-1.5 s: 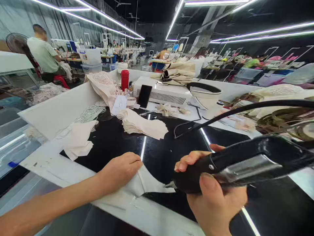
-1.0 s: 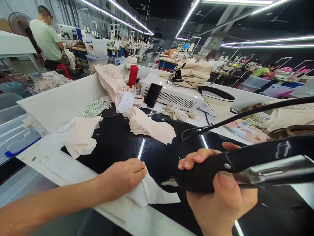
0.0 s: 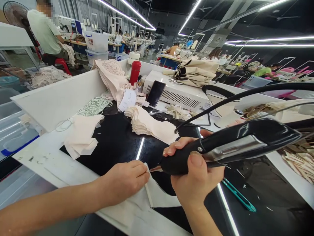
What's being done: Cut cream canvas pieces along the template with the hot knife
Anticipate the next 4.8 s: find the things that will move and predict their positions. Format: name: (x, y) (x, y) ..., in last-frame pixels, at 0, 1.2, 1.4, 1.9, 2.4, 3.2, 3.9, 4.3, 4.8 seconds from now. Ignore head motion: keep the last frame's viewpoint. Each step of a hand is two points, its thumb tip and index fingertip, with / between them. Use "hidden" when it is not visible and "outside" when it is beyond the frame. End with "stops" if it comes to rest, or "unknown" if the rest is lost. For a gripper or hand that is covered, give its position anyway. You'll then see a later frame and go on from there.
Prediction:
black electric hot knife: (228, 147) outside hidden hidden (265, 180) (277, 189) hidden hidden (310, 217)
cream canvas piece: (151, 192) (153, 197) (154, 195) (152, 193) (153, 194) (152, 193) (146, 185) stops
left hand: (144, 175)/(147, 177) (149, 181)/(152, 184) (150, 186)/(150, 190) (147, 191)/(151, 190) (149, 191)/(153, 189) (144, 190)/(152, 189) (159, 199)/(162, 200) (155, 200)/(163, 201) (155, 201)/(162, 202)
right hand: (191, 147)/(205, 134) (241, 178)/(255, 160) (253, 198)/(265, 175) (244, 185)/(253, 164) (203, 169)/(212, 151) (212, 172)/(221, 157) (249, 200)/(260, 175) (226, 192)/(236, 175) (208, 184)/(224, 176)

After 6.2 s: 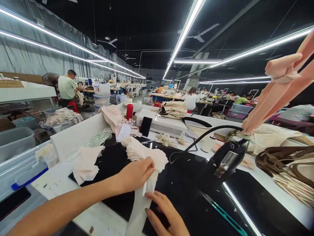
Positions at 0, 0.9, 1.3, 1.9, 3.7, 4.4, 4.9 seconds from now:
cream canvas piece: (142, 197) (148, 154) (146, 150) hidden hidden hidden hidden
cream canvas piece: hidden hidden (92, 162) (92, 161) (110, 172) (120, 185) (123, 188)
left hand: (151, 169)/(152, 170) (137, 140)/(135, 137) (95, 148)/(91, 147) (92, 152)/(89, 152) (93, 149)/(92, 150) (131, 167)/(121, 174) (132, 166)/(119, 175)

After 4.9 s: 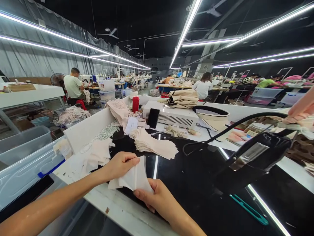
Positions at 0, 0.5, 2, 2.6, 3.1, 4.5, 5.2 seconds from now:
black electric hot knife: (250, 161) (250, 161) (228, 170) (214, 175) (211, 175) stops
cream canvas piece: (133, 177) (153, 184) (152, 180) (151, 181) stops
left hand: (142, 157)/(129, 165) (156, 209)/(155, 195) (161, 207)/(161, 212) (162, 207)/(163, 214) (163, 203)/(162, 208) (159, 210)/(162, 208) (159, 210)/(162, 207)
right hand: (131, 189)/(141, 197) (168, 174)/(155, 165) (198, 170)/(213, 161) (191, 178)/(208, 157) (187, 178)/(201, 158) (185, 178)/(206, 160) (183, 177)/(203, 161)

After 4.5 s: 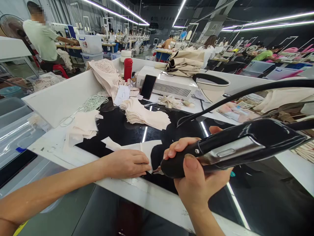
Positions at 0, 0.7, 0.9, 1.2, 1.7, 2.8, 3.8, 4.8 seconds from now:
black electric hot knife: (228, 147) (228, 149) (228, 149) (224, 147) (223, 145) (222, 145) (221, 144) (244, 135)
cream canvas piece: (140, 148) (140, 148) (141, 148) (140, 148) (140, 148) (140, 148) (139, 148) (132, 167)
right hand: (184, 149)/(212, 129) (182, 148)/(209, 130) (184, 149)/(209, 131) (184, 147)/(209, 131) (183, 144)/(209, 127) (182, 143)/(209, 127) (183, 146)/(207, 128) (203, 130)/(227, 133)

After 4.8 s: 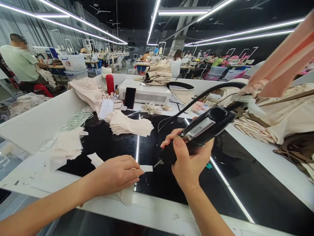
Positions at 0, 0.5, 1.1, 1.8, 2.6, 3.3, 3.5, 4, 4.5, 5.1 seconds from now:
black electric hot knife: (197, 132) (194, 133) (192, 133) (193, 134) (190, 137) (194, 137) (186, 134) (185, 134) (189, 134) (190, 140)
left hand: (139, 178)/(143, 175) (145, 174)/(148, 171) (144, 173)/(148, 171) (144, 173)/(148, 171) (145, 174)/(149, 171) (140, 174)/(143, 175) stops
right hand: (171, 133)/(188, 132) (166, 136)/(183, 128) (164, 138)/(181, 133) (165, 137)/(183, 131) (163, 141)/(178, 137) (166, 140)/(184, 136) (160, 138)/(178, 130) (160, 136)/(175, 131) (165, 137)/(180, 133) (163, 142)/(180, 133)

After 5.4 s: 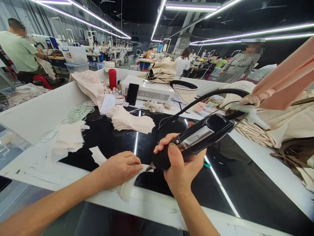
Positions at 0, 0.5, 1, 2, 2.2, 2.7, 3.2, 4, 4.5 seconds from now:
black electric hot knife: (193, 139) (200, 141) (197, 141) (197, 140) (194, 138) (202, 151) (206, 150) (203, 154) hidden
cream canvas piece: (124, 177) (124, 177) (124, 176) (121, 172) (121, 172) (120, 160) stops
left hand: (141, 170)/(143, 169) (141, 170)/(143, 169) (141, 169)/(143, 168) (123, 173)/(134, 170) (123, 173)/(133, 170) (123, 172)/(136, 168) (121, 171)/(134, 172) (130, 170)/(138, 173) (132, 172)/(136, 174)
right hand: (166, 140)/(184, 133) (171, 140)/(189, 134) (169, 140)/(186, 135) (166, 141)/(187, 136) (166, 141)/(184, 137) (166, 150)/(188, 149) (167, 148)/(190, 147) (165, 151)/(192, 140) unknown

